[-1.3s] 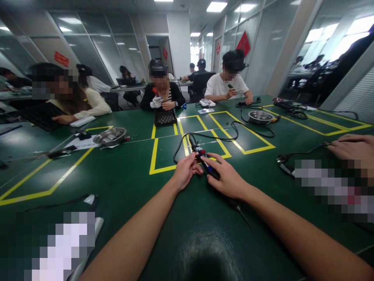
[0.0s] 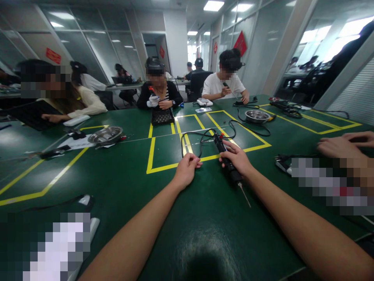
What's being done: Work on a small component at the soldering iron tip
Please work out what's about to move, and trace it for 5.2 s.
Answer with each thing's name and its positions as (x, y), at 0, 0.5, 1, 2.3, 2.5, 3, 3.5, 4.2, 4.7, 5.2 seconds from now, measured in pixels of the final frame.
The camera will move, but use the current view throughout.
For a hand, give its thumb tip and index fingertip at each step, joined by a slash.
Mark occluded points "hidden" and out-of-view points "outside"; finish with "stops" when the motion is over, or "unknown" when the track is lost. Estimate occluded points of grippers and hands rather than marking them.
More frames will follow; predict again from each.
black corded electric screwdriver: (228, 162) (213, 169) (211, 170) (212, 172) (213, 176) (213, 179) (213, 179) (214, 171) (236, 159) (228, 164)
left hand: (199, 158)/(199, 160) (199, 156)/(191, 147) (195, 155)/(193, 151) (193, 153)/(196, 156) (192, 153)/(194, 158) (192, 153)/(196, 158) (192, 152)/(193, 159) (198, 154)/(199, 155) (202, 160)/(201, 157) (202, 161)/(200, 158)
right hand: (221, 155)/(222, 141) (210, 173)/(201, 156) (211, 174)/(201, 157) (205, 170)/(204, 153) (206, 166)/(205, 155) (205, 163)/(202, 162) (215, 154)/(211, 156) (209, 173)/(200, 154) (229, 149)/(231, 143) (219, 159)/(218, 141)

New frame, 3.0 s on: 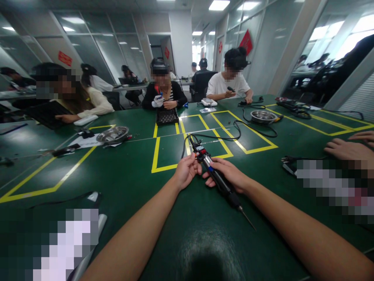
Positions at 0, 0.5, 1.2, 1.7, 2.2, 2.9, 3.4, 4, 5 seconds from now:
black corded electric screwdriver: (217, 178) (217, 178) (218, 170) (240, 159) (232, 163) (217, 165) stops
left hand: (196, 152)/(200, 157) (196, 151)/(197, 158) (202, 153)/(203, 155) (206, 160)/(205, 156) (206, 160)/(204, 158) (196, 151)/(197, 155) stops
right hand: (209, 162)/(206, 161) (219, 153)/(215, 156) (213, 173)/(204, 153) (233, 149)/(236, 142) (223, 159)/(222, 140) (217, 173)/(203, 157) stops

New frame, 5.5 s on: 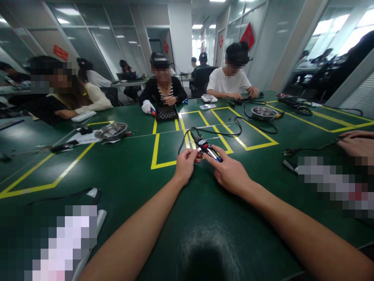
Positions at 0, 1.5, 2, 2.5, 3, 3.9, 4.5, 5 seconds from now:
black corded electric screwdriver: (218, 161) (215, 166) (215, 168) (235, 160) (228, 163) (217, 169) (215, 175) (215, 175)
left hand: (198, 151)/(199, 154) (198, 151)/(201, 148) (198, 152)/(201, 149) (205, 156)/(204, 152) (207, 158)/(207, 156) (202, 152)/(201, 148) stops
right hand: (218, 169)/(204, 154) (216, 172)/(202, 155) (213, 176)/(202, 154) (225, 153)/(222, 139) unknown

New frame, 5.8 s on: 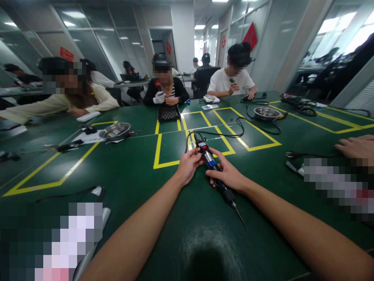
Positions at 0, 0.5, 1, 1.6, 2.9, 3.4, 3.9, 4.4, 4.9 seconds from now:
left hand: (203, 154)/(204, 149) (203, 153)/(200, 148) (203, 152)/(198, 146) (200, 152)/(198, 149) (195, 148)/(198, 146) (196, 149)/(199, 147) stops

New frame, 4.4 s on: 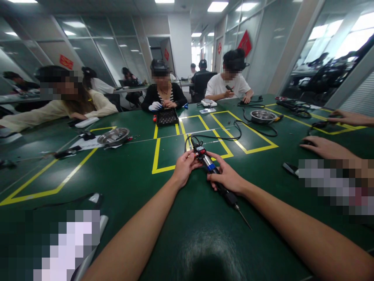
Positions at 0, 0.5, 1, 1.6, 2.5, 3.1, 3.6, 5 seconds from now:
black corded electric screwdriver: (217, 177) (217, 177) (215, 175) (235, 163) (220, 171) (213, 179) (217, 176) (219, 172)
left hand: (196, 152)/(198, 150) (198, 152)/(199, 150) (198, 153)/(199, 151) (203, 156)/(201, 153) (203, 157)/(198, 148) (203, 157)/(200, 151) (200, 155)/(196, 147) (200, 153)/(201, 150)
right hand: (209, 178)/(207, 153) (209, 180)/(206, 153) (208, 179)/(201, 158) (224, 157)/(222, 141) (214, 171)/(207, 153) (205, 169)/(208, 156) (207, 173)/(207, 158) (211, 175)/(205, 155)

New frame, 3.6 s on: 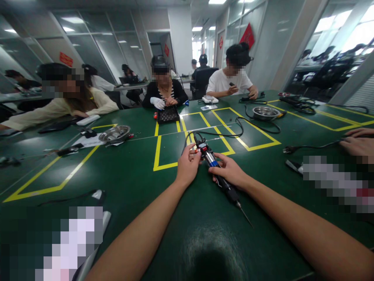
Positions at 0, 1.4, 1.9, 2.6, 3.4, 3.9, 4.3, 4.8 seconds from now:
black corded electric screwdriver: (218, 174) (219, 170) (228, 167) (233, 161) (219, 171) (217, 173) (213, 176) (213, 176)
left hand: (201, 153)/(197, 145) (201, 151)/(202, 149) (203, 152)/(203, 150) (207, 159)/(204, 155) (192, 155)/(191, 149) (203, 152)/(204, 149) stops
right hand: (208, 171)/(208, 156) (212, 174)/(206, 153) (221, 161)/(217, 143) (226, 156)/(226, 139) (214, 167)/(216, 148) (210, 171)/(212, 148) (204, 173)/(210, 153) (204, 174)/(206, 153)

